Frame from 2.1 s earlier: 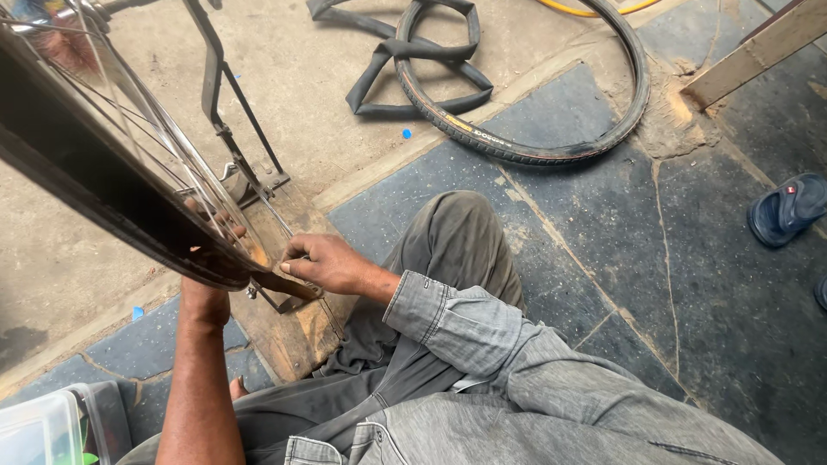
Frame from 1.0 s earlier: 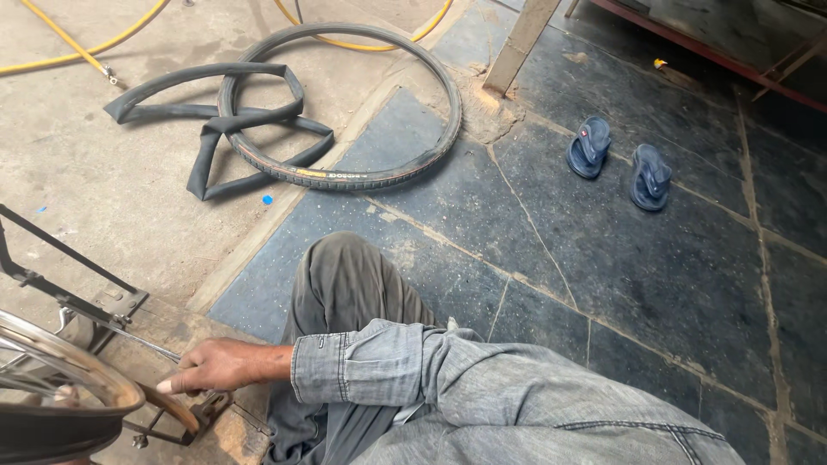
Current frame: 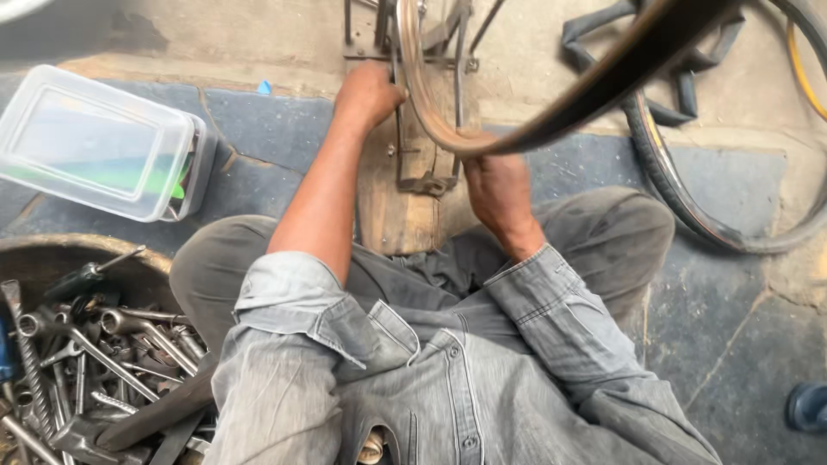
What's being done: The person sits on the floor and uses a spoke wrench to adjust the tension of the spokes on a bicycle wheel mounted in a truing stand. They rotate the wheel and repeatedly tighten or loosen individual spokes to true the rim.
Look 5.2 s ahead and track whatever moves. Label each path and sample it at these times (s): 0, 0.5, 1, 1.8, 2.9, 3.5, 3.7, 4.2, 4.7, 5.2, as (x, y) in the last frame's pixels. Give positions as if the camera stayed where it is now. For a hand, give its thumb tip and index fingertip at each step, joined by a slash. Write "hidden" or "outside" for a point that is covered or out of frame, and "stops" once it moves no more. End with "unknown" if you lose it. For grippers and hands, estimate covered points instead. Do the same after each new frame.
small round metal spoke wrench: hidden hidden hidden hidden hidden hidden hidden (530, 165) (505, 154) (484, 145)
right hand: (472, 148)/(475, 141) (443, 169)/(449, 156) (448, 155)/(446, 148) (457, 145)/(463, 124) (465, 144)/(467, 121) (444, 153)/(451, 125) (444, 154)/(452, 126) (486, 179)/(514, 110) (451, 149)/(464, 118) (447, 148)/(461, 120)

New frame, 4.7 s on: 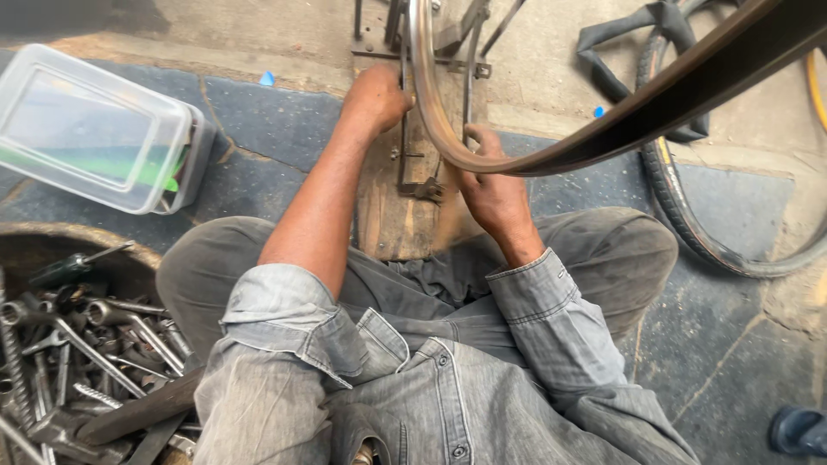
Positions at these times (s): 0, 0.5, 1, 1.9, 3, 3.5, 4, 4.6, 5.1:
small round metal spoke wrench: (510, 172) (489, 160) (471, 150) hidden (512, 183) hidden hidden hidden hidden
right hand: (454, 160)/(470, 129) (450, 158)/(467, 130) (448, 163)/(463, 134) (454, 159)/(463, 132) (480, 188)/(512, 121) (461, 156)/(462, 136) (465, 155)/(463, 136) (461, 153)/(462, 136) (567, 189)/(576, 154)

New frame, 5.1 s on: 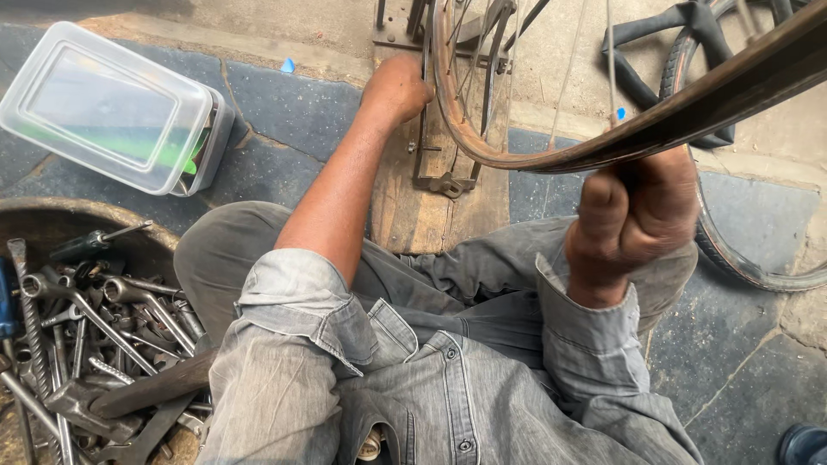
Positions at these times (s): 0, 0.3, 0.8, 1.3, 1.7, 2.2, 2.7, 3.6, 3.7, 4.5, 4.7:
bicycle wheel without tire: (594, 90) (592, 97) (590, 92) (589, 92) (591, 92) (593, 90) (595, 83) (539, 80) (538, 80) (564, 78) (575, 78)
small round metal spoke wrench: hidden hidden hidden hidden hidden (503, 175) (507, 183) (515, 199) (516, 202) hidden hidden
right hand: (585, 190)/(595, 155) (493, 154)/(497, 144) (475, 155)/(478, 139) (479, 152)/(480, 136) (480, 151)/(480, 136) (478, 153)/(483, 137) (471, 146)/(475, 124) (503, 150)/(500, 147) (532, 155)/(528, 144) (475, 150)/(485, 145) (474, 147)/(480, 144)

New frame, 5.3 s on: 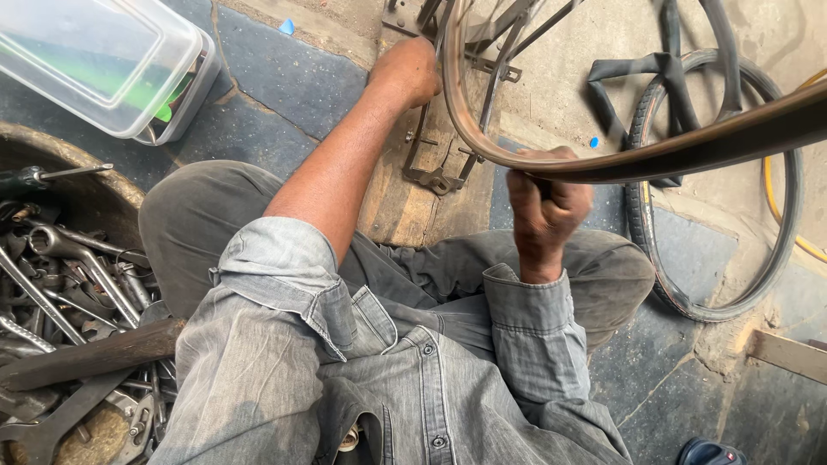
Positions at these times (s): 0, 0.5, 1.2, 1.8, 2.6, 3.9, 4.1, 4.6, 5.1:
bicycle wheel without tire: (594, 103) (600, 100) (611, 97) (606, 112) (608, 111) (609, 112) (608, 111) (604, 110) (599, 112)
small round metal spoke wrench: hidden hidden (483, 117) (482, 113) (485, 102) (494, 92) (492, 102) (487, 107) (475, 115)
left hand: (430, 84)/(422, 80) (430, 82)/(423, 77) (525, 44)/(518, 37) (515, 45)/(507, 38) (515, 46)/(514, 34) (510, 54)/(512, 42) (515, 54)/(516, 46) stops
right hand: (516, 164)/(522, 159) (581, 180)/(569, 172) (489, 101)/(491, 86) (504, 93)/(485, 80) (487, 98)/(485, 83) (491, 97)/(482, 94) (491, 96)/(485, 84) (490, 109)/(489, 86) (494, 97)/(475, 84)

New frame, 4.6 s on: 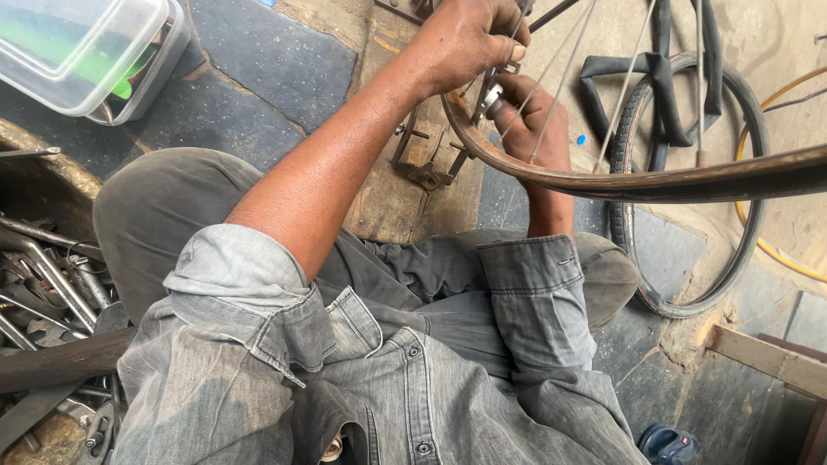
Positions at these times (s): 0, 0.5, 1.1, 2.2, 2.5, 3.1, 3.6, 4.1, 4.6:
bicycle wheel without tire: (614, 110) (611, 112) (613, 107) (616, 108) (616, 111) (615, 108) (730, 1) outside outside
small round metal spoke wrench: (491, 102) (481, 111) (483, 97) (482, 97) (484, 99) (481, 103) (511, 107) (568, 94) (531, 111)
left hand: (520, 50)/(520, 38) (523, 47)/(526, 40) (523, 49)/(524, 40) (516, 47)/(518, 38) (520, 47)/(520, 39) (514, 58)/(509, 49) (533, 87)/(557, 63) (581, 84)/(615, 81) (559, 115)/(549, 101)
right hand: (495, 105)/(493, 79) (503, 93)/(480, 77) (505, 86)/(494, 69) (480, 106)/(484, 75) (474, 105)/(481, 89) (485, 110)/(473, 95) (542, 120)/(498, 85) (581, 140)/(547, 117) (564, 133)/(534, 111)

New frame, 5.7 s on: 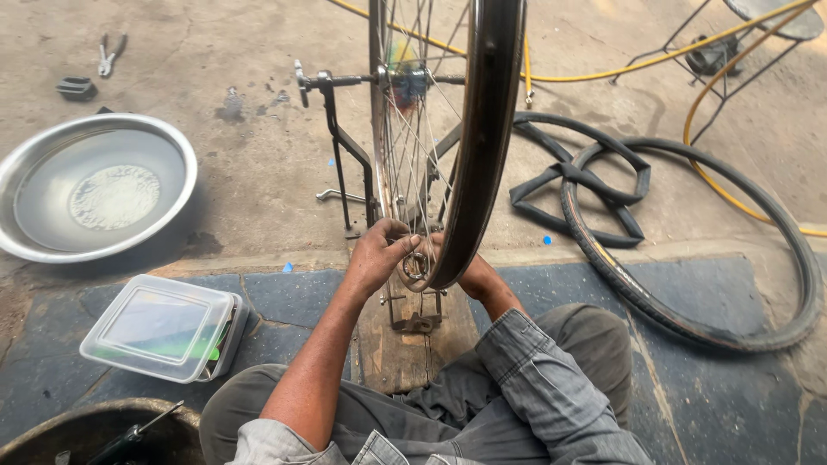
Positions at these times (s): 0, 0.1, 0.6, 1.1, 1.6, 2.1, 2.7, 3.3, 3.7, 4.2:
bicycle wheel without tire: (442, 123) (449, 118) (448, 112) (450, 124) (444, 129) (432, 119) (438, 185) (475, 198) (421, 229) (322, 225)
small round metal spoke wrench: (416, 265) (416, 267) (412, 272) (418, 271) (421, 258) (423, 246) hidden hidden hidden hidden
left hand: (418, 239)/(405, 232) (413, 235)/(398, 224) (414, 241)/(384, 219) (420, 250)/(400, 263) (424, 254)/(423, 254) (397, 227)/(378, 229) (388, 241)/(365, 238) (384, 239)/(361, 238) (383, 241)/(361, 236) (382, 248)/(365, 244)
right hand: (425, 246)/(418, 252) (417, 258)/(415, 257) (412, 274)/(414, 267) (416, 265)/(410, 259) (426, 277)/(402, 245) (426, 241)/(417, 236) (500, 217)/(485, 206) (440, 269)/(446, 265) (415, 261)/(430, 256) (413, 257)/(431, 275)

